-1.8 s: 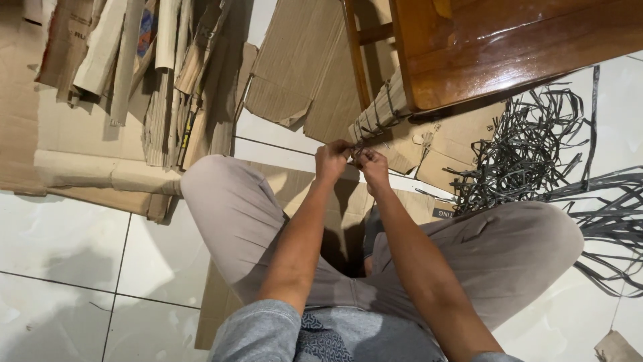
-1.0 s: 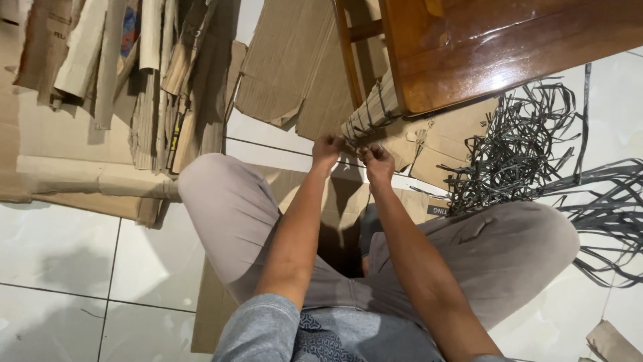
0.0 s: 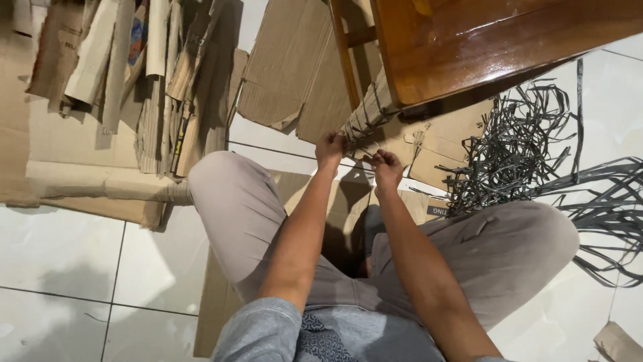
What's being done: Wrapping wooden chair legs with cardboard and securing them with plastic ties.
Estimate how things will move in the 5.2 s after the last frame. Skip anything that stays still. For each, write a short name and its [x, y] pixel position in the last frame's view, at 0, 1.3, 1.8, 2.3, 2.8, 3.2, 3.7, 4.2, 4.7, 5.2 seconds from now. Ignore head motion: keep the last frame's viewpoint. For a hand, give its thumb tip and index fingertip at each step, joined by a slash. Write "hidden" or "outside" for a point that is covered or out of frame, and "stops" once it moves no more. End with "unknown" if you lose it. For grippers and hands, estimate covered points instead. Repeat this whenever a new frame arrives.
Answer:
varnished wooden chair: [467, 48] [480, 13] outside outside outside outside outside outside outside outside
left hand: [342, 134]/[341, 136] outside outside outside outside outside outside outside outside outside
right hand: [378, 154]/[380, 152] [507, 45]/[538, 47] [520, 26]/[536, 5] outside outside outside [591, 75]/[572, 61] outside outside outside

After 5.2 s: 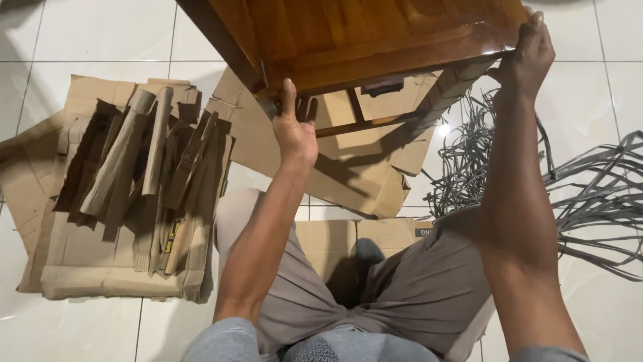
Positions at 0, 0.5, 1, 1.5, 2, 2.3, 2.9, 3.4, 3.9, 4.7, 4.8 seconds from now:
varnished wooden chair: [362, 42] [364, 46] [365, 42] [337, 33] stops
folded cardboard strip: [191, 159] [191, 159] [191, 159] [191, 159] [191, 159] [193, 143] [250, 159] [339, 178] [344, 146] [336, 116] [336, 117]
left hand: [287, 88]/[294, 88] [278, 72]/[285, 66] [282, 82]/[293, 86] [285, 151]/[284, 153] [228, 177]/[211, 170] [226, 177]/[206, 172] [259, 181]/[258, 180] [314, 183]/[319, 172] [320, 141]/[319, 139] [303, 127]/[303, 121] [305, 123]/[302, 117]
right hand: [540, 17]/[522, 8] [530, 18]/[511, 7] [509, 43]/[498, 38] [322, 145]/[321, 134] [311, 197]/[321, 195] [313, 196]/[326, 196] [338, 185]/[339, 176] [374, 181]/[376, 165] [378, 146]/[378, 138] [372, 128]/[369, 119] [366, 127]/[365, 110]

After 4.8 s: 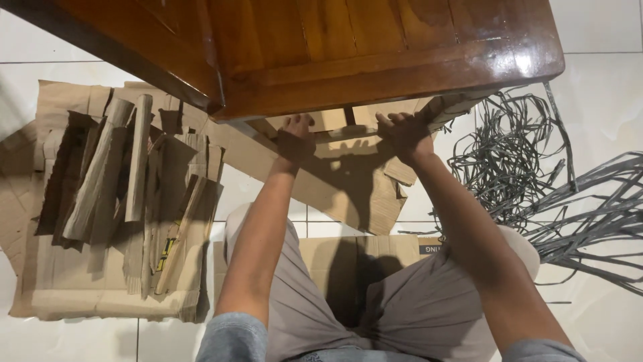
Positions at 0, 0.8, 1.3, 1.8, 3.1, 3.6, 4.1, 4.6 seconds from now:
varnished wooden chair: [327, 55] [327, 55] [327, 55] [289, 48] [312, 73] stops
folded cardboard strip: [346, 134] [345, 129] [347, 117] [355, 125] [343, 133] [343, 136] [338, 142] [338, 142]
left hand: [313, 134]/[310, 127] [325, 136]/[315, 136] [320, 132]/[314, 130] [332, 145]/[326, 144] [320, 140]/[316, 136] [319, 142]/[316, 131] [352, 171]/[345, 148] [367, 222]/[372, 206]
right hand: [377, 137]/[376, 119] [367, 143]/[384, 112] [369, 132]/[379, 104] [383, 133]/[387, 123] [362, 141]/[378, 128] [364, 154]/[376, 124] [365, 180]/[376, 165] [395, 202]/[403, 186]

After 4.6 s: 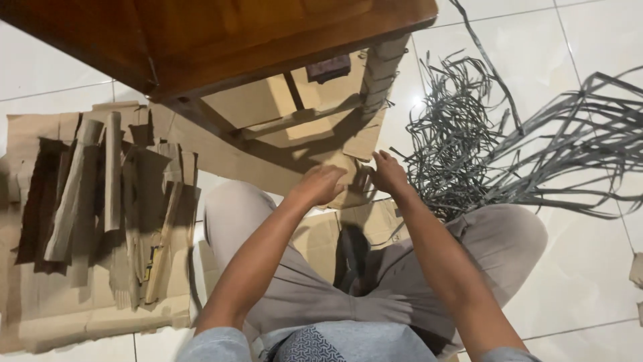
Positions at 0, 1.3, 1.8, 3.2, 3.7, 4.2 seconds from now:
folded cardboard strip: [299, 118] [299, 118] [299, 118] [299, 131] [300, 142] [299, 141]
black plastic tie: hidden [381, 164] [368, 162] [351, 143] [344, 129] [344, 133]
left hand: [342, 187]/[345, 173] [361, 186]/[362, 170] [362, 165]/[362, 167] [344, 137]/[345, 111] [347, 133]/[345, 128] [345, 116]/[344, 125]
right hand: [368, 168]/[373, 153] [389, 156]/[387, 152] [371, 150]/[371, 139] [360, 141]/[358, 146] [352, 136]/[350, 139] [351, 137]/[348, 138]

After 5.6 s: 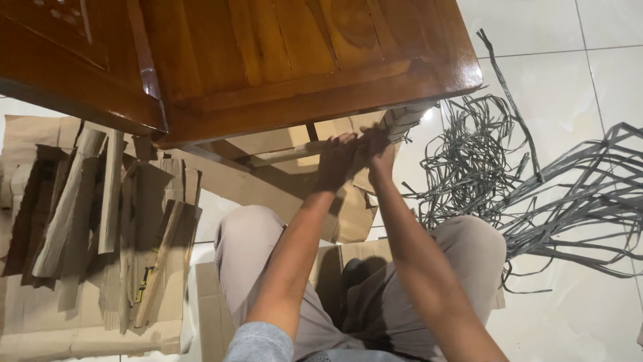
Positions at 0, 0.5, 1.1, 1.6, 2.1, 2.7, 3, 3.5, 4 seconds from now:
black plastic tie: [359, 141] [351, 139] [356, 145] [357, 148] [355, 150] [359, 154] [364, 148] [361, 144] [360, 144]
right hand: [366, 143]/[363, 136] [374, 146]/[370, 149] [367, 148]/[365, 151] [359, 154]/[360, 156] [363, 164]/[361, 164] [361, 172]/[363, 173] [363, 163]/[365, 162] [367, 157]/[367, 152] [362, 147]/[364, 146]

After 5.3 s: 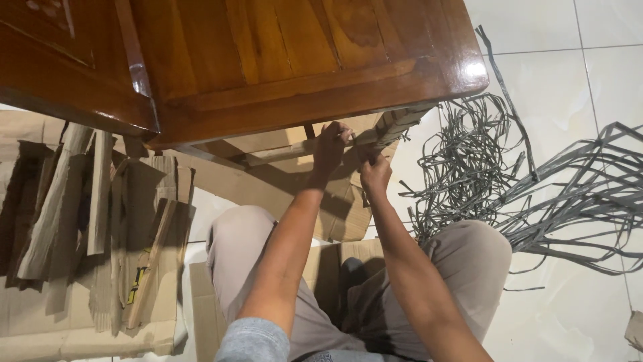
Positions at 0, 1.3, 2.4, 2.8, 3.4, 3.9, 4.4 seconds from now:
left hand: [350, 130]/[347, 133] [356, 145]/[356, 141] [356, 140]/[358, 138] [357, 139]/[355, 138] [356, 139]/[349, 141] [353, 138]/[348, 143] [346, 144]/[346, 132]
right hand: [364, 159]/[362, 156] [359, 144]/[360, 142] [355, 145]/[355, 142] [359, 146]/[359, 141] [356, 150]/[358, 147] [358, 163]/[357, 158] [389, 148]/[401, 139]

